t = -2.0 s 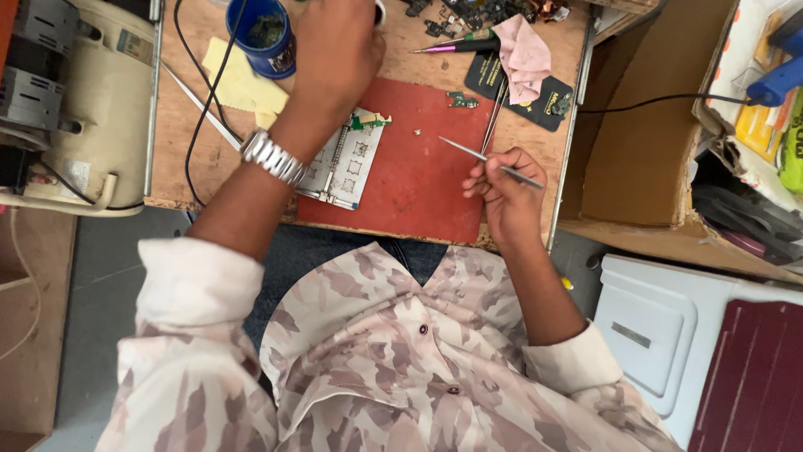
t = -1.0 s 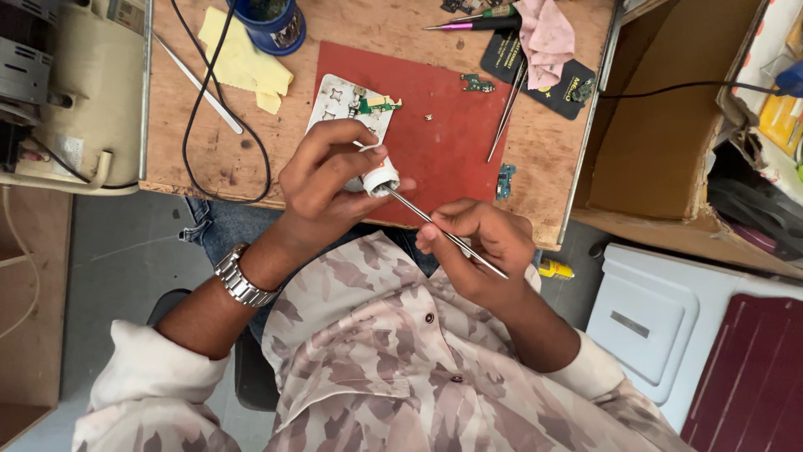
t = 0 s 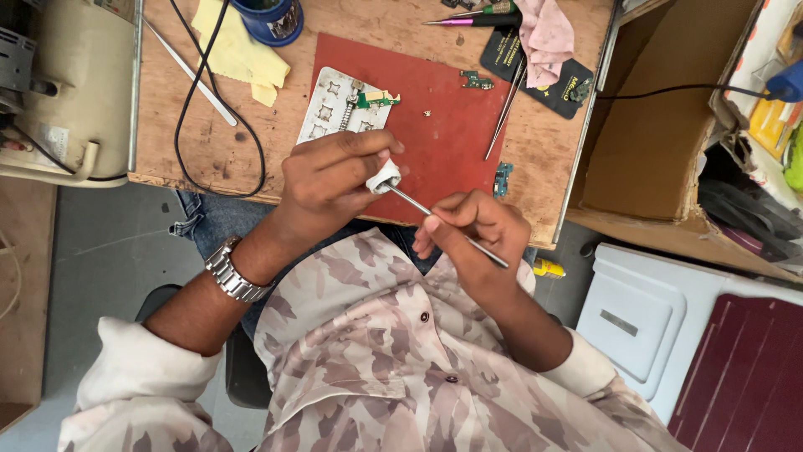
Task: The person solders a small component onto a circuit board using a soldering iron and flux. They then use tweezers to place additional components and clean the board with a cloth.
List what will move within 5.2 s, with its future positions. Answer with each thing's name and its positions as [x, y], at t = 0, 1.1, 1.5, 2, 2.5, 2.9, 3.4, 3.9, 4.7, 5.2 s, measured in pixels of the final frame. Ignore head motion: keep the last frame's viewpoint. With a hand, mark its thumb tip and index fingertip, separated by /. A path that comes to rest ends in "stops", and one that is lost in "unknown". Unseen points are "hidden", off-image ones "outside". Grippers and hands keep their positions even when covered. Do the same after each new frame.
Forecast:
small white jar: [383, 177] [374, 173] [371, 157] [381, 159] [386, 158] [389, 160] [386, 164] [383, 160] [385, 155] [339, 99]
silver metal tweezers: [448, 226] [444, 208] [455, 200] [445, 208] [445, 209] [449, 200] [452, 202] [442, 216] [449, 209] [465, 141]
left hand: [395, 169]/[381, 162] [394, 169]/[365, 165] [397, 162]/[364, 146] [400, 170]/[381, 145] [398, 168]/[385, 149] [401, 175]/[392, 149] [394, 176]/[385, 152] [397, 171]/[380, 148] [402, 170]/[381, 144] [366, 121]/[341, 85]
right hand: [436, 216]/[446, 228] [449, 202]/[464, 214] [453, 196]/[465, 206] [435, 202]/[447, 211] [432, 200]/[439, 210] [437, 190]/[443, 199] [445, 196]/[454, 205] [429, 209]/[445, 214] [441, 207]/[454, 211] [454, 138]/[465, 141]

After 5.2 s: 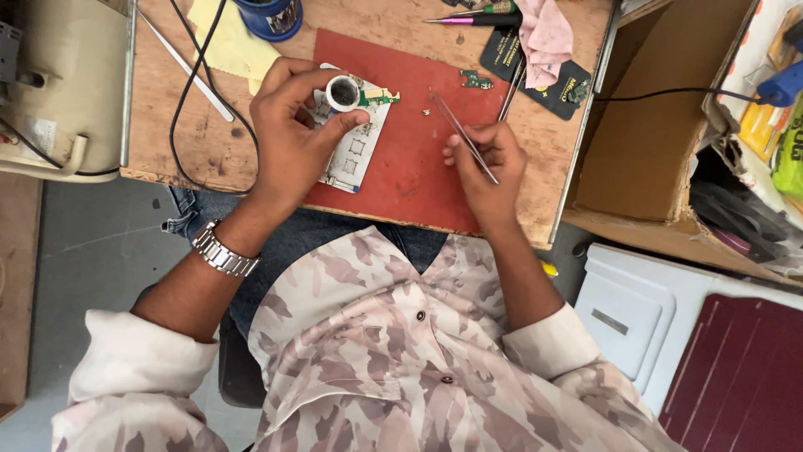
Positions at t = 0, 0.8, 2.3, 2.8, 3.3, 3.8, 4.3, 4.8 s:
small white jar: [343, 94] [348, 99] [379, 14] stops
silver metal tweezers: [467, 139] [460, 134] [450, 144] [440, 149] stops
small dark green circuit board: [476, 80] [476, 80] [476, 80] [476, 80] [479, 81] [468, 85] [439, 92] [453, 76]
left hand: [370, 117]/[345, 80] [373, 119]/[354, 87] [440, 127]/[435, 159] [436, 134]/[438, 155] [436, 133]/[439, 156] [436, 134]/[437, 157] stops
right hand: [456, 136]/[466, 139] [449, 134]/[460, 135] [442, 147]/[457, 151] [452, 160]/[463, 147] [487, 89]/[494, 79] [480, 84]/[479, 79] [451, 84]/[448, 80] [465, 70]/[463, 66]

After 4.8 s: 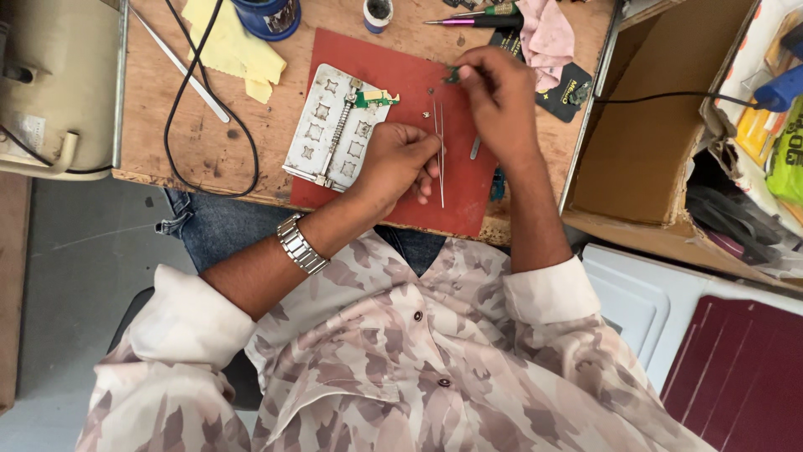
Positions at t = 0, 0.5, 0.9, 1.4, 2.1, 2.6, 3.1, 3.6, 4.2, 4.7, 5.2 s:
silver metal tweezers: [440, 153] [440, 151] [449, 151] [482, 139] [458, 138] [455, 142] [455, 140] [452, 141] [460, 143] stops
small dark green circuit board: [453, 75] [520, 87] [518, 71] stops
left hand: [438, 139]/[438, 159] [437, 140]/[440, 159] [441, 137]/[445, 154] [452, 151]/[464, 154] [432, 234]/[417, 234] stops
right hand: [465, 69]/[463, 66] [517, 111]/[536, 83] [454, 162]/[456, 146] [473, 130]/[484, 139] [451, 137]/[465, 146] [449, 141]/[464, 151] [450, 139]/[465, 149] [449, 141]/[462, 151] [457, 137]/[469, 152] stops

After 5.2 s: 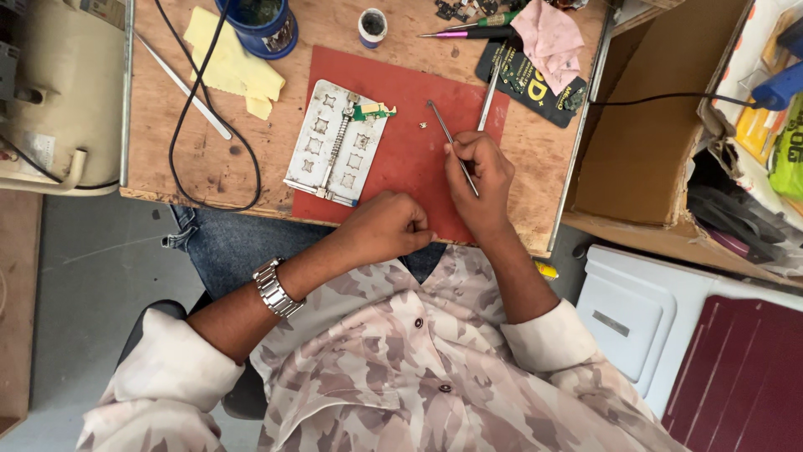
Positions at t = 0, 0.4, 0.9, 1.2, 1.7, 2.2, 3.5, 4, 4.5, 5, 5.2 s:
silver metal tweezers: [454, 149] [442, 153] [448, 156] [443, 152] [450, 146] [452, 146] [460, 146] [418, 168] [416, 158] stops
small dark green circuit board: [512, 79] [512, 79] [512, 79] [512, 79] [512, 79] [512, 79] [512, 79] [522, 84] [468, 95] [433, 100] [441, 97]
left hand: [428, 239]/[416, 240] [429, 238]/[417, 240] [428, 237]/[416, 239] [428, 237]/[416, 239] [427, 236]/[415, 238] [429, 235]/[415, 238] [428, 142]/[446, 166] [431, 146]/[427, 174] stops
right hand: [450, 147]/[463, 160] [439, 151]/[452, 162] [442, 156]/[455, 167] [441, 152]/[453, 165] [442, 146]/[454, 155] [445, 144]/[459, 155] [456, 143]/[461, 157] [517, 83]/[529, 73] [483, 94]/[486, 89] [447, 99]/[452, 97] [453, 91]/[454, 89]

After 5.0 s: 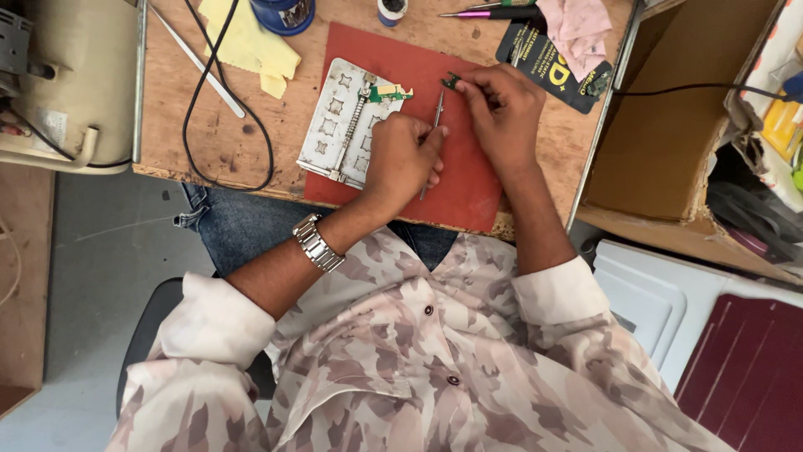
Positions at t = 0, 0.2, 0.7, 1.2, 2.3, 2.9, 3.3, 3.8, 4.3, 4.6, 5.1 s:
silver metal tweezers: [432, 144] [434, 145] [440, 135] [436, 129] [473, 129] [483, 146] [495, 185] [465, 182] [497, 155] [501, 128] [457, 139]
blue plastic jar: [284, 13] [284, 13] [284, 13] [284, 13] [284, 13] outside [414, 96] [439, 112] [423, 96] [358, 35] outside
small dark green circuit board: [452, 82] [460, 79] [455, 88] [468, 85] [517, 64] stops
left hand: [445, 128]/[442, 157] [449, 129]/[442, 158] [451, 128]/[443, 157] [445, 124]/[440, 157] [419, 96]/[426, 123] [333, 37]/outside [423, 124]/[427, 60] [428, 150]/[451, 81] [428, 129]/[430, 55] [382, 70]/outside [329, 34]/outside
right hand: [466, 82]/[471, 79] [473, 73]/[474, 71] [467, 85]/[467, 85] [480, 85]/[481, 84] [463, 139]/[466, 116] [470, 143]/[470, 147] [470, 166]/[481, 158] [439, 154]/[448, 144] [478, 145]/[480, 141] [484, 118]/[488, 110] [448, 131]/[451, 122]

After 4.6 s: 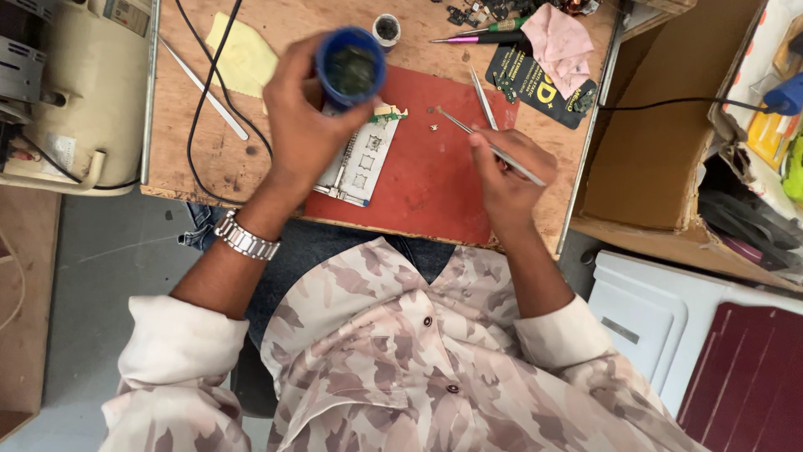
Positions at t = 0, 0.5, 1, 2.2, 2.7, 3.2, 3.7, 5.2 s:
silver metal tweezers: [491, 147] [449, 157] [452, 150] [456, 154] [484, 133] [482, 125] [483, 120] [457, 152]
blue plastic jar: [349, 70] [289, 37] [290, 38] [295, 42] stops
left hand: [375, 96]/[336, 33] [326, 65]/[269, 15] stops
right hand: [474, 137]/[477, 130] [441, 150]/[443, 142] [444, 144]/[445, 137] [447, 149]/[443, 144] [472, 118]/[471, 134] [475, 108]/[472, 131] [481, 95]/[475, 123] [445, 142]/[454, 145]

